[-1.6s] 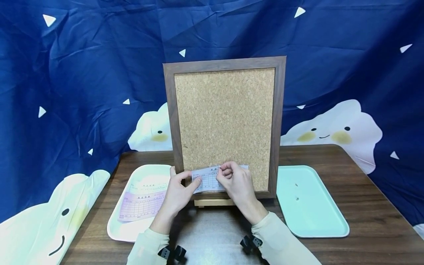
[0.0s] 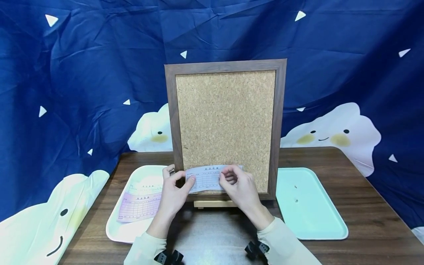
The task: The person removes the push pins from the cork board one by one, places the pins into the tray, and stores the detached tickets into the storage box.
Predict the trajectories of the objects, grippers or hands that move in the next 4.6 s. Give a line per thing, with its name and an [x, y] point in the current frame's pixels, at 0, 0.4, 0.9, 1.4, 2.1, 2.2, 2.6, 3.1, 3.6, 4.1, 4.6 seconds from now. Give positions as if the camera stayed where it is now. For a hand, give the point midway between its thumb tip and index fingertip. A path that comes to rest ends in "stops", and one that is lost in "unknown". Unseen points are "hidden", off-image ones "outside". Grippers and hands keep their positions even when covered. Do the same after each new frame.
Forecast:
pale blue paper ticket: [214, 178] [210, 179] [207, 179] [203, 181] [198, 180] [198, 180] [196, 180] [193, 184] [189, 186] [187, 187] [182, 189]
small push pin: [221, 174] [223, 176] [227, 175] [230, 176] [234, 176] [235, 176] [239, 175] [247, 176] [252, 177] [260, 179] [266, 179]
left hand: [200, 179] [196, 179] [193, 179] [188, 180] [184, 181] [183, 182] [181, 182] [178, 186] [174, 186] [172, 186] [167, 187]
right hand: [227, 176] [229, 176] [233, 176] [236, 175] [241, 175] [241, 175] [245, 176] [253, 176] [258, 177] [266, 179] [272, 180]

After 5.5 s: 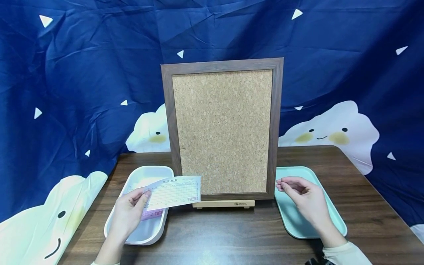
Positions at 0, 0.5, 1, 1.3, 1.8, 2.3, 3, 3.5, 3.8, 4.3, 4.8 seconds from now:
pale blue paper ticket: [172, 192] [167, 194] [161, 197] [159, 198] [153, 201] [147, 205] [135, 206] [134, 207] [135, 210] [138, 212] [139, 213]
small push pin: [279, 182] [286, 183] [289, 185] [293, 188] [295, 190] [297, 191] [302, 194] [301, 195] [301, 196] [300, 198] [299, 200]
left hand: [156, 191] [149, 191] [144, 195] [141, 196] [135, 199] [128, 202] [115, 205] [114, 205] [115, 206] [122, 206] [124, 204]
right hand: [285, 182] [293, 183] [296, 186] [299, 189] [301, 191] [304, 192] [308, 194] [306, 196] [306, 197] [306, 200] [305, 202]

